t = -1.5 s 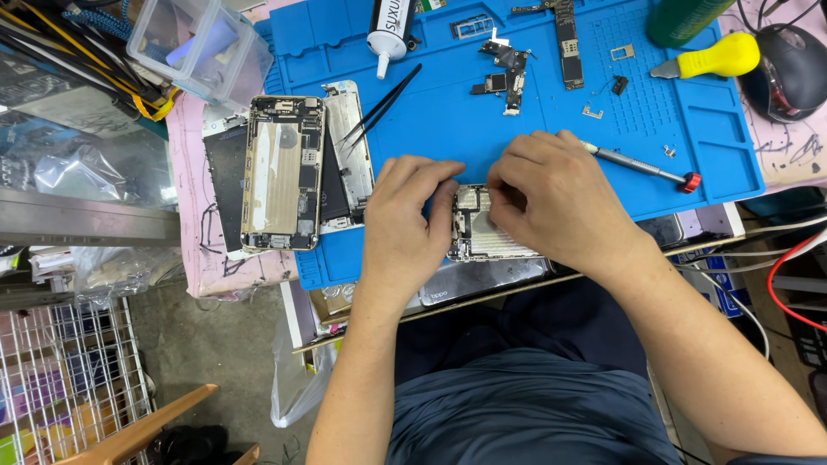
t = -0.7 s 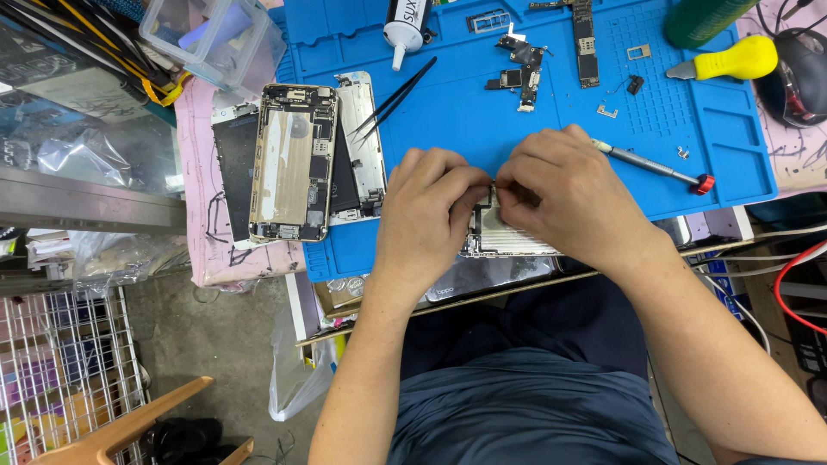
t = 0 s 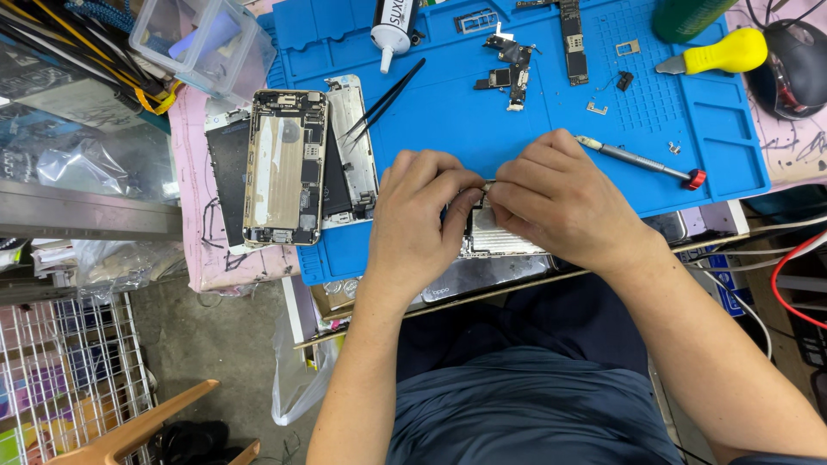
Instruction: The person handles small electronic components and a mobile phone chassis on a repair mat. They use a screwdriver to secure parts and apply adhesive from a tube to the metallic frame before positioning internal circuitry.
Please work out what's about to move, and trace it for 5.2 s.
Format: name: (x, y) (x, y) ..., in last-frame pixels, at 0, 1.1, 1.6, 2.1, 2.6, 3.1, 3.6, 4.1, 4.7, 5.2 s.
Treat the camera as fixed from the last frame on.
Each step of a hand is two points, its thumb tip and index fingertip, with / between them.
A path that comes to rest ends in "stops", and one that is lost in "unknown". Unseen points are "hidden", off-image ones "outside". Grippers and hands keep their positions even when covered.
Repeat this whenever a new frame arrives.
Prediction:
tiny metal bracket: (486, 187) (490, 189) (504, 181) (503, 189) (496, 198) (498, 205) (496, 186) (500, 186) (500, 192) (505, 200)
left hand: (478, 196)/(478, 186) (478, 196)/(474, 187) (477, 199)/(476, 188) (476, 210)/(475, 199) (479, 214)/(484, 174) (474, 210)/(480, 171) (478, 210)/(477, 160) (477, 218)/(465, 164) (471, 231)/(477, 208) (468, 231)/(478, 215)
right hand: (495, 209)/(494, 192) (500, 200)/(501, 192) (512, 184)/(513, 182) (518, 187)/(506, 183) (518, 199)/(508, 201) (520, 199)/(508, 203) (515, 183)/(503, 190) (519, 181)/(505, 190) (519, 187)/(506, 193) (523, 192)/(507, 197)

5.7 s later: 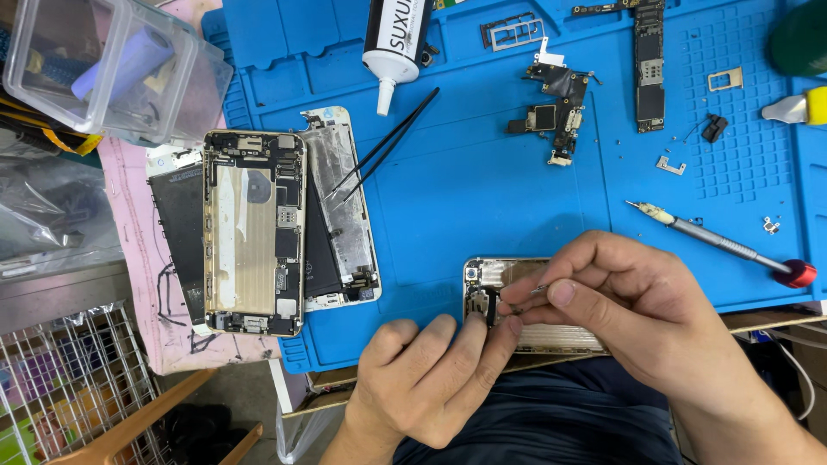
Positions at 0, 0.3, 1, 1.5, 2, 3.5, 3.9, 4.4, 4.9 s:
tiny metal bracket: (539, 289) (535, 288) (526, 309) (521, 313) (519, 313) (510, 310) (507, 307) stops
left hand: (494, 341)/(508, 320) (496, 342)/(511, 322) (495, 342)/(512, 323) (507, 337)/(515, 328) (488, 339)/(505, 323) (498, 316)/(490, 315) stops
right hand: (562, 280)/(542, 285) (558, 283)/(546, 290) (554, 301)/(541, 298) (547, 309)/(537, 304) (545, 308)/(530, 297) (532, 311)/(528, 287) (530, 311)/(526, 288) (534, 310)/(532, 274) (534, 309)/(535, 270)

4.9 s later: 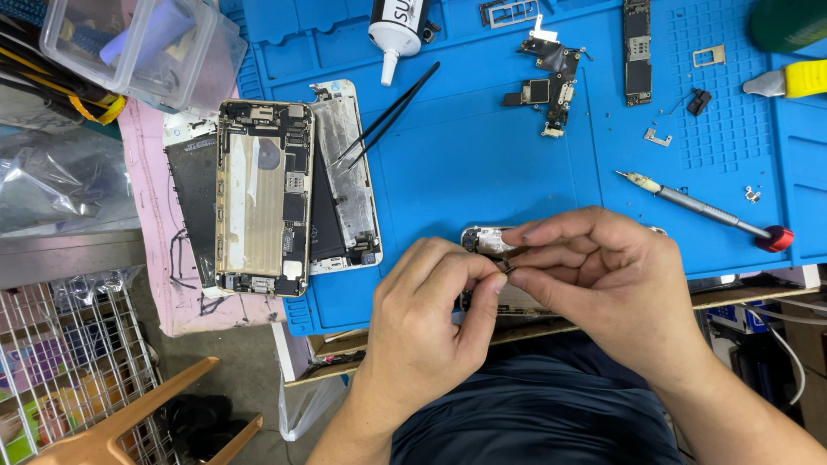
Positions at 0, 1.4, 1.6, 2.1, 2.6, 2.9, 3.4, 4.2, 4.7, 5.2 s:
tiny metal bracket: (504, 266) (509, 267) (512, 263) (513, 253) (514, 252) (516, 238) (507, 233) (504, 241) (503, 242) (506, 236)
left hand: (498, 276)/(488, 276) (500, 284)/(493, 273) (506, 277)/(498, 266) (502, 260)/(498, 249) (504, 264)/(496, 255) (491, 253)/(506, 234) (481, 246)/(492, 227) (489, 247)/(488, 230) (495, 248)/(488, 230) (483, 246)/(490, 232)
right hand: (530, 274)/(531, 236) (523, 277)/(519, 259) (525, 272)/(521, 257) (528, 265)/(520, 249) (526, 255)/(525, 239) (524, 248)/(525, 245) (525, 244)/(518, 230) (517, 248)/(514, 225) stops

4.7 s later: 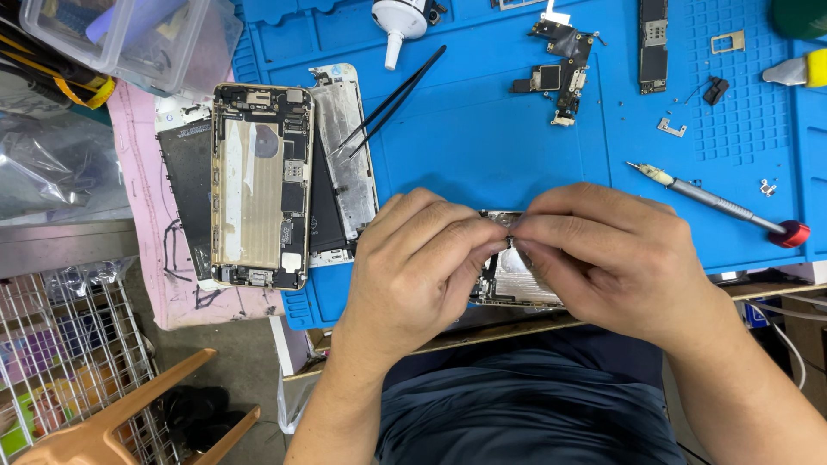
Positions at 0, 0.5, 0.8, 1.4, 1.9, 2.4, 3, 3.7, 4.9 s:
black and white T-7000 glue tube: (401, 13) (401, 13) (401, 13) (401, 13) (401, 13) (401, 13) (401, 13) outside (787, 93)
small white glue cap: (393, 53) (393, 53) (393, 53) (393, 53) (393, 53) (393, 53) (393, 53) (393, 53) (499, 107)
tiny metal bracket: (509, 238) (512, 231) (512, 236) (509, 241) (510, 240) (504, 237) hidden hidden (518, 183)
left hand: (501, 244)/(494, 225) (489, 241)/(497, 227) (499, 241)/(494, 226) (499, 247)/(491, 236) (500, 248)/(492, 238) (495, 244)/(486, 236) (484, 220)/(480, 215) (495, 206)/(497, 203) (521, 141)/(505, 121)
right hand: (521, 242)/(518, 225) (524, 242)/(521, 225) (524, 242)/(520, 224) (525, 247)/(521, 229) (525, 245)/(521, 227) (517, 251)/(517, 225) (540, 234)/(533, 210) outside (592, 105)/(594, 40)

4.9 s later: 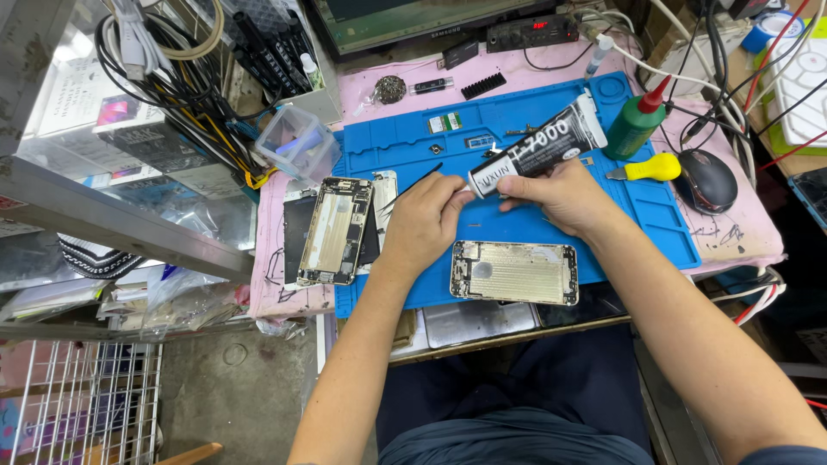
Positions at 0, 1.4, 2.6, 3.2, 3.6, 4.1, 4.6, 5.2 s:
black and white T-7000 glue tube: (536, 149) (539, 160) (537, 166) (543, 165) (547, 160) (556, 146) stops
small white glue cap: (464, 192) (450, 213) (463, 218) (462, 217) (459, 211) (464, 206) stops
left hand: (470, 195)/(461, 187) (455, 214)/(444, 214) (468, 220)/(455, 220) (467, 220)/(456, 219) (468, 213)/(457, 214) (471, 206)/(463, 204) stops
right hand: (505, 184)/(503, 160) (515, 186)/(513, 173) (507, 199)/(506, 181) (510, 199)/(510, 180) (516, 187)/(515, 169) (540, 153)/(525, 154) (545, 150)/(524, 152) (539, 161)/(526, 154)

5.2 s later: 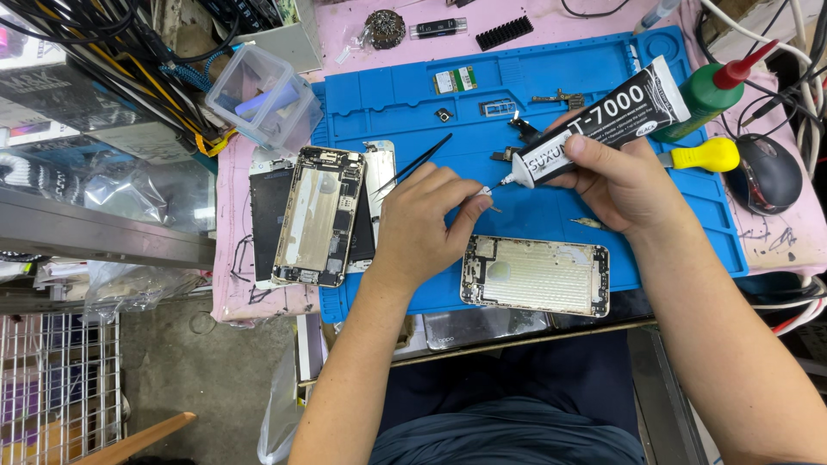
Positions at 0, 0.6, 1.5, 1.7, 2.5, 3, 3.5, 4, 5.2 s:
black and white T-7000 glue tube: (598, 124) (586, 143) (593, 142) (601, 138) (541, 62) (442, 94) stops
small white glue cap: (482, 192) (483, 202) (503, 198) (503, 189) (465, 148) (431, 159) (401, 168) stops
left hand: (492, 199)/(480, 198) (493, 212)/(478, 207) (500, 197)/(496, 207) (513, 194)/(489, 190) (465, 148)/(456, 139) (483, 200)/(484, 192) (488, 209)/(481, 205) (502, 207)/(495, 195) (490, 229)/(491, 212)
right hand: (575, 141)/(557, 128) (542, 182)/(539, 150) (552, 179)/(544, 141) (553, 168)/(549, 135) (548, 168)/(541, 129) (516, 189)/(514, 180) (513, 192)/(512, 182) (515, 204)/(514, 192) (517, 225)/(515, 215)

